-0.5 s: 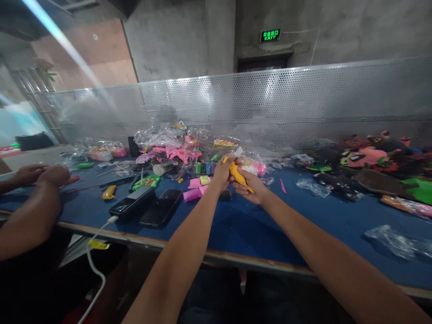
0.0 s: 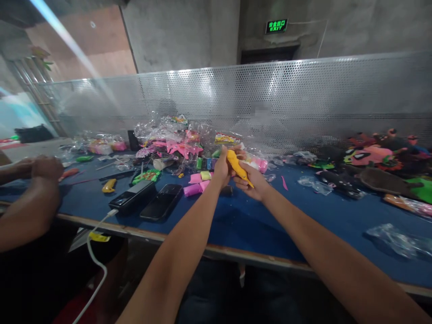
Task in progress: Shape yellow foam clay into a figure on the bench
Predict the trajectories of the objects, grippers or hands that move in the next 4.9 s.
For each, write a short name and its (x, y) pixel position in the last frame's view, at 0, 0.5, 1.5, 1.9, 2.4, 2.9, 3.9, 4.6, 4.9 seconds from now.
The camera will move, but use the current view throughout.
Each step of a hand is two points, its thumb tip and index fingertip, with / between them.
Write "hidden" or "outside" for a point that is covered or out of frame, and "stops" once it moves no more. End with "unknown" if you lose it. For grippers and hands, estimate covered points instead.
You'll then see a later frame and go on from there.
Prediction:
yellow foam clay figure: (237, 166) (238, 162) (240, 161) (239, 162) (242, 162) (244, 160) (237, 163) (240, 166) (241, 161)
left hand: (224, 142)/(240, 146) (223, 141)/(236, 144) (239, 149)/(241, 154) (237, 150)/(239, 154) (242, 153)/(244, 156) unknown
right hand: (236, 160)/(234, 166) (237, 157)/(235, 161) (238, 165)/(237, 156) (240, 168)/(235, 157) (240, 167)/(242, 152) (239, 162)/(243, 157) (230, 172)/(234, 166) (238, 172)/(240, 172) (234, 172)/(237, 169)

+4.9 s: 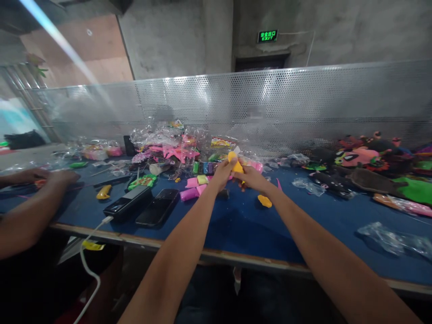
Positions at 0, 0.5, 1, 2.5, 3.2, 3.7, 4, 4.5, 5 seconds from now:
yellow foam clay figure: (236, 165) (224, 165) (228, 163) hidden (250, 163) (251, 164) (254, 158) (235, 158) (237, 159)
small yellow-orange clay lump: (265, 201) (265, 201) (260, 174) hidden hidden hidden hidden hidden hidden
left hand: (239, 155)/(242, 160) (227, 152)/(227, 157) (224, 156)/(228, 152) unknown
right hand: (230, 175)/(233, 173) (249, 181)/(254, 181) (258, 168)/(252, 167) unknown

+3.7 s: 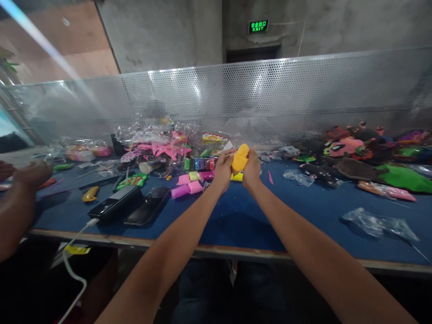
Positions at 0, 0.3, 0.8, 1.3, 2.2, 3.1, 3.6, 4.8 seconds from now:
yellow foam clay figure: (240, 158) (243, 152) (224, 153) (226, 154) (216, 161) (222, 151) (226, 148) (215, 150)
left hand: (235, 152)/(235, 152) (243, 156)/(238, 148) (224, 151)/(227, 144) (233, 155)/(232, 154) (224, 146)/(218, 158) (231, 150)/(232, 153) (234, 149)/(237, 156) (218, 144)/(221, 146)
right hand: (254, 143)/(242, 156) (254, 143)/(246, 153) (227, 163)/(231, 163) (229, 161)/(232, 161) (220, 171)/(220, 170) (232, 163)/(229, 156) (232, 159)/(231, 154) (232, 160)/(232, 159)

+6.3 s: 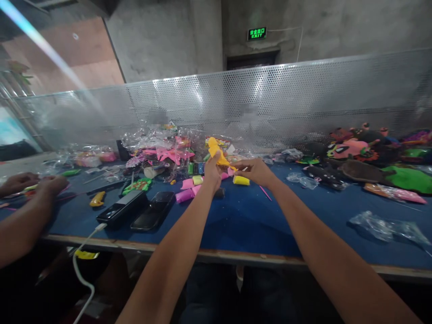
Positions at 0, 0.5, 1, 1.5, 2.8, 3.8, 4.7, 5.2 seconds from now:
right hand: (233, 173)/(228, 165) (233, 167)/(230, 163) (232, 164)/(234, 169) (231, 166)/(236, 171) (233, 165)/(233, 166) (229, 170)/(232, 170) (234, 159)/(231, 169) (234, 160)/(230, 166)

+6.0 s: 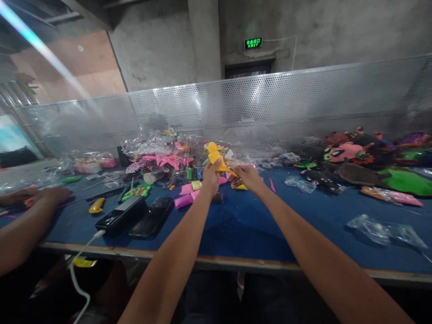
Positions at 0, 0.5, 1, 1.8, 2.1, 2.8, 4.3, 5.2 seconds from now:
yellow foam clay figure: (217, 158) (217, 158) (215, 159) (223, 160) (233, 160) (235, 164) (242, 177) (239, 183)
left hand: (223, 157)/(222, 156) (224, 156)/(223, 154) (220, 155)/(220, 155) (222, 155)/(228, 159) (240, 167)/(236, 162) (234, 160)/(232, 162) (253, 190)/(253, 171) (248, 194)/(251, 189)
right hand: (227, 167)/(230, 177) (225, 171)/(227, 168) (232, 161)/(226, 169) (237, 159)/(233, 164) (241, 156)/(234, 159) (238, 159)/(232, 158) (229, 172)/(236, 176) (229, 176)/(233, 179)

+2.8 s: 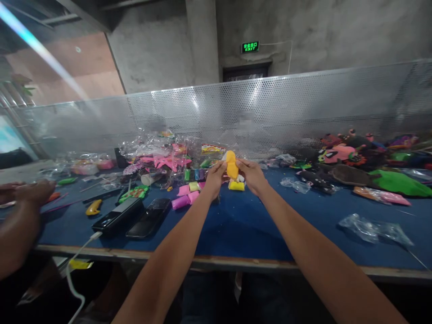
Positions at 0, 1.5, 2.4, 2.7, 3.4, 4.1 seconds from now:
yellow foam clay figure: (232, 166) (238, 179) (235, 184) (231, 173) (235, 174) (232, 178)
left hand: (230, 162)/(229, 164) (249, 191)/(249, 172) (244, 195)/(247, 190) (242, 184)/(242, 177) (234, 166)/(241, 168) (232, 163)/(241, 169)
right hand: (234, 161)/(229, 160) (225, 174)/(232, 178) (225, 177)/(229, 180) (228, 175)/(225, 167) (234, 166)/(229, 164) (233, 167)/(230, 162)

